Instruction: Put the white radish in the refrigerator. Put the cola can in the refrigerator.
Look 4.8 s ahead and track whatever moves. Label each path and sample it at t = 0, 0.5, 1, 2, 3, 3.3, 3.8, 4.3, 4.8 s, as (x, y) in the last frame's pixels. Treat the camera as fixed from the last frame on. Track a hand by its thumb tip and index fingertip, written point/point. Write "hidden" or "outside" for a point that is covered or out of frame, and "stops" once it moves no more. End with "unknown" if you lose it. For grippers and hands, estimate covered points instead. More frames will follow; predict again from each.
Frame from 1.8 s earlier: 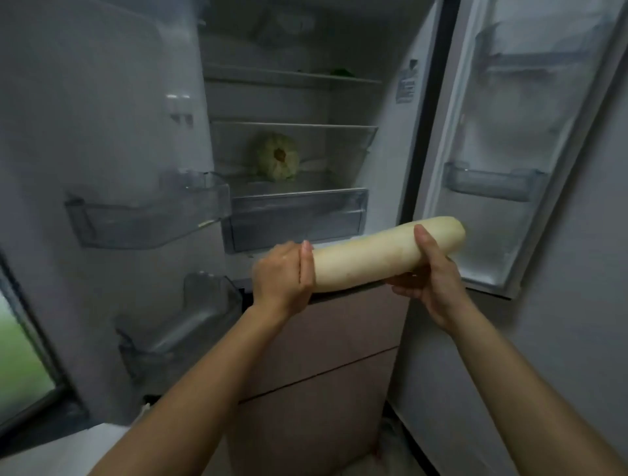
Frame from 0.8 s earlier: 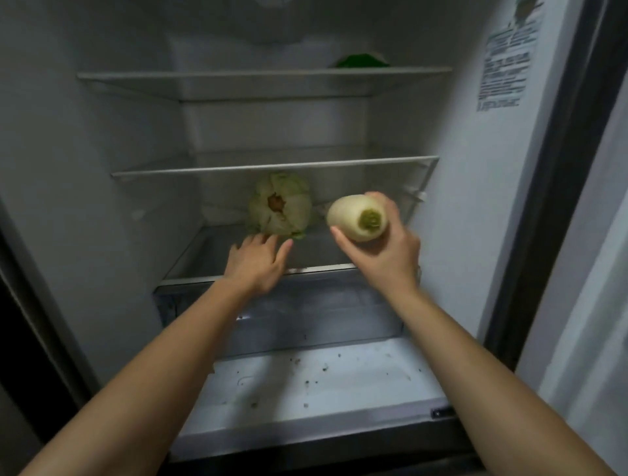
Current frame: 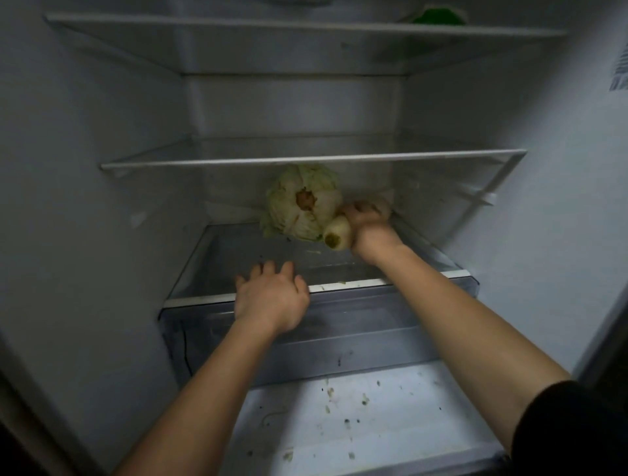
left hand: (295, 274)/(288, 270) (292, 276)/(284, 284) (289, 346)/(270, 324) unknown
right hand: (351, 240)/(341, 210) (355, 260)/(351, 227) (367, 306)/(374, 273) unknown

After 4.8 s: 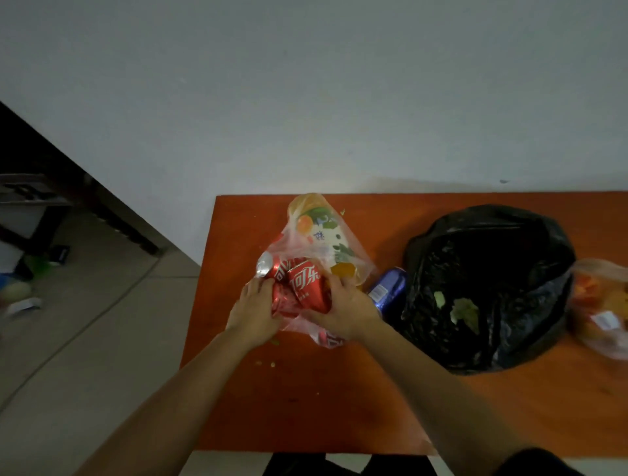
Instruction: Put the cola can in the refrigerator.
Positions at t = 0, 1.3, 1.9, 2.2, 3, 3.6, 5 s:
red cola can: (278, 287) outside hidden hidden hidden hidden hidden
red cola can: (309, 287) outside hidden hidden hidden hidden hidden
left hand: (287, 319)/(273, 281) outside unknown

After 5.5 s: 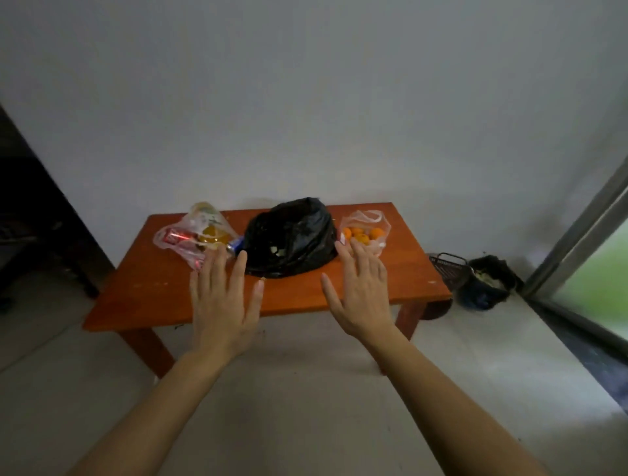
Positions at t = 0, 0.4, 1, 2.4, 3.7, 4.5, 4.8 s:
red cola can: (179, 238) (179, 238) (179, 238) (190, 245) (257, 199) outside hidden
red cola can: hidden (209, 259) (209, 259) (204, 264) (304, 243) outside hidden
left hand: (257, 281)/(240, 250) (182, 244)/(167, 228) (157, 219)/(150, 213) (191, 254)/(196, 235) (267, 202)/(271, 184) outside unknown
right hand: (325, 274)/(339, 243) (235, 235)/(242, 215) (193, 221)/(191, 222) (206, 270)/(208, 254) (288, 237)/(330, 228) unknown

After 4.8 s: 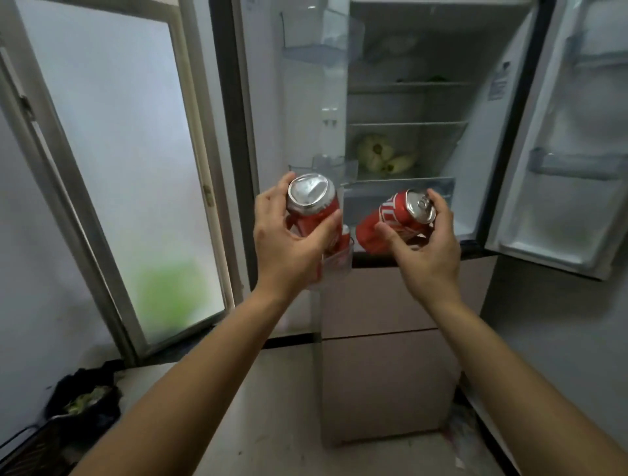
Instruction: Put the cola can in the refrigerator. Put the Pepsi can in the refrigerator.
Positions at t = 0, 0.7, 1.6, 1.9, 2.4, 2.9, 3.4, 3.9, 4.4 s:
red cola can: (314, 213) (327, 134) (335, 146) stops
red cola can: (394, 222) (352, 128) (334, 152) stops
left hand: (339, 215)/(297, 175) (336, 123)/(316, 98) (324, 132)/(306, 108) (266, 277)/(231, 259) unknown
right hand: (379, 226)/(421, 190) (349, 128)/(361, 100) (346, 136)/(349, 116) (307, 237)/(311, 208) outside unknown

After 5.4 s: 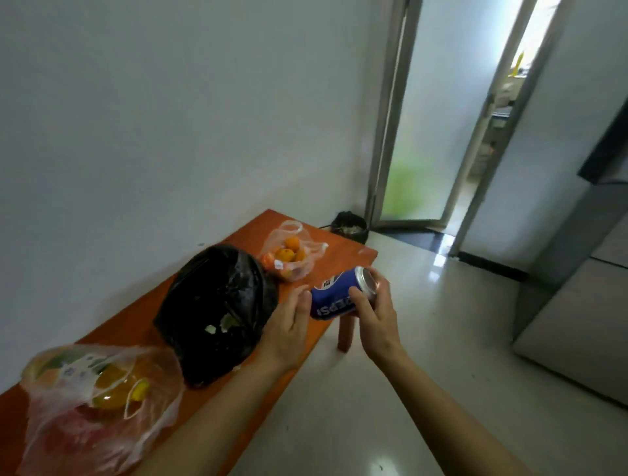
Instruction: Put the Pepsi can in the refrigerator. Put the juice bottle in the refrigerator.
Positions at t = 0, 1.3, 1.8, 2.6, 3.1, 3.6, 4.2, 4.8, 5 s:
blue Pepsi can: (341, 293) outside outside outside outside outside hidden hidden hidden
left hand: (309, 290)/(319, 290) outside outside outside outside outside (587, 144)/(551, 121) (291, 393)/(233, 384) (208, 423)/(165, 414)
right hand: (351, 287)/(363, 267) outside outside outside outside outside outside (348, 279)/(334, 245) (269, 318)/(251, 289)

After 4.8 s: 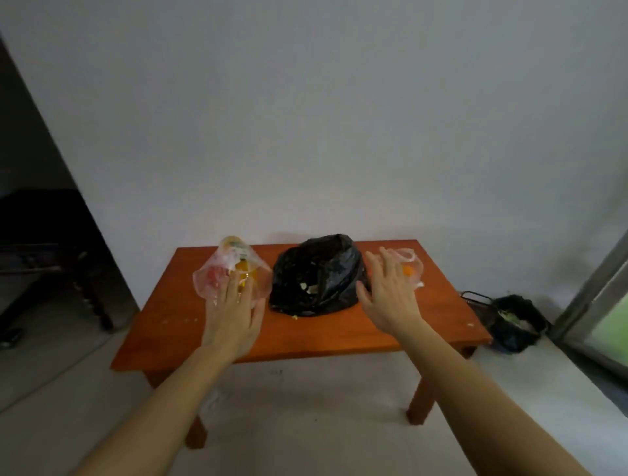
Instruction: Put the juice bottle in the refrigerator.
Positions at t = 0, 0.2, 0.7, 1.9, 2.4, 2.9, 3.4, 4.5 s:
orange juice bottle: (237, 261) (237, 261) (237, 261) (243, 261) (262, 263) (271, 269) (271, 272) (293, 205)
clear plastic bag with red print: (232, 273) (232, 273) (232, 273) (234, 279) (253, 271) (268, 280) (270, 279) (232, 227)
left hand: (261, 297)/(250, 276) (235, 291)/(229, 276) (225, 274)/(223, 270) (226, 243)/(224, 246) (239, 245)/(237, 255) (257, 258)/(260, 276) (252, 258)/(257, 275) (254, 202)/(270, 212)
right hand: (359, 280)/(371, 254) (305, 274)/(311, 253) (258, 269)/(262, 272) (227, 254)/(251, 257) (248, 235)/(263, 231) (250, 240)/(268, 229) (245, 243)/(281, 232) (265, 165)/(283, 161)

